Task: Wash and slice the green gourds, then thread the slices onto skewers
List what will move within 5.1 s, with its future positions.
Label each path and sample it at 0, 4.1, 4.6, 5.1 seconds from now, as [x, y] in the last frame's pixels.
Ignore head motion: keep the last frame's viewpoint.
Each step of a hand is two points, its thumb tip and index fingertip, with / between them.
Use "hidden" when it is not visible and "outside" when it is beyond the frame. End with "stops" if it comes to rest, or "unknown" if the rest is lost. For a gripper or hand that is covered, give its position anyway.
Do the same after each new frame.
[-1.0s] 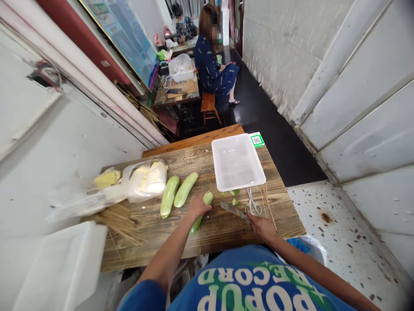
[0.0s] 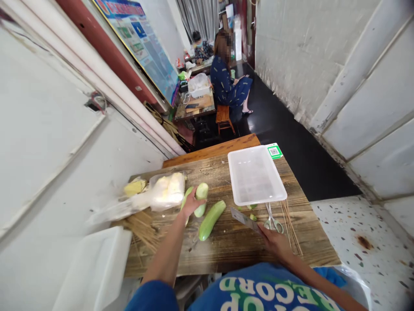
green gourd: [201, 200] [216, 224] [216, 224] hidden
green gourd: [186, 200] [186, 203] [190, 212] [197, 227]
steel cleaver: [245, 219] [245, 220] [244, 215] [222, 226]
left hand: [206, 199]/[201, 187] [191, 204]/[185, 206] unknown
right hand: [264, 233]/[257, 224] [266, 236]/[259, 226] [262, 233]/[255, 223] [245, 231]/[239, 219]

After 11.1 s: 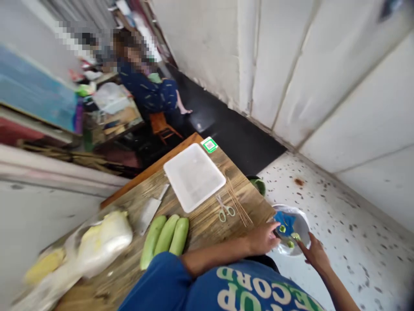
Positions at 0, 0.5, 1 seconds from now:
green gourd: [166, 236] [166, 236] [162, 244]
green gourd: [179, 237] [162, 248] [161, 249]
green gourd: [153, 241] [141, 251] [130, 260]
right hand: [296, 236]/[300, 232] [180, 245]/[185, 243] [168, 244]/[176, 236]

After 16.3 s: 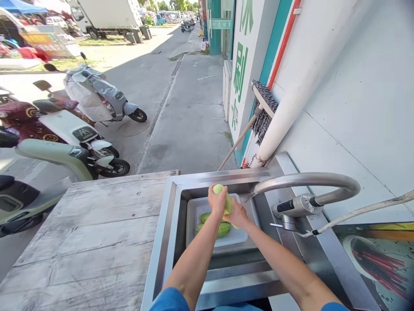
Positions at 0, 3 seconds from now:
green gourd: [224, 200] [223, 210]
left hand: [226, 187]/[220, 185] [209, 200]/[209, 206]
right hand: [224, 215]/[226, 204] [234, 198]/[233, 198]

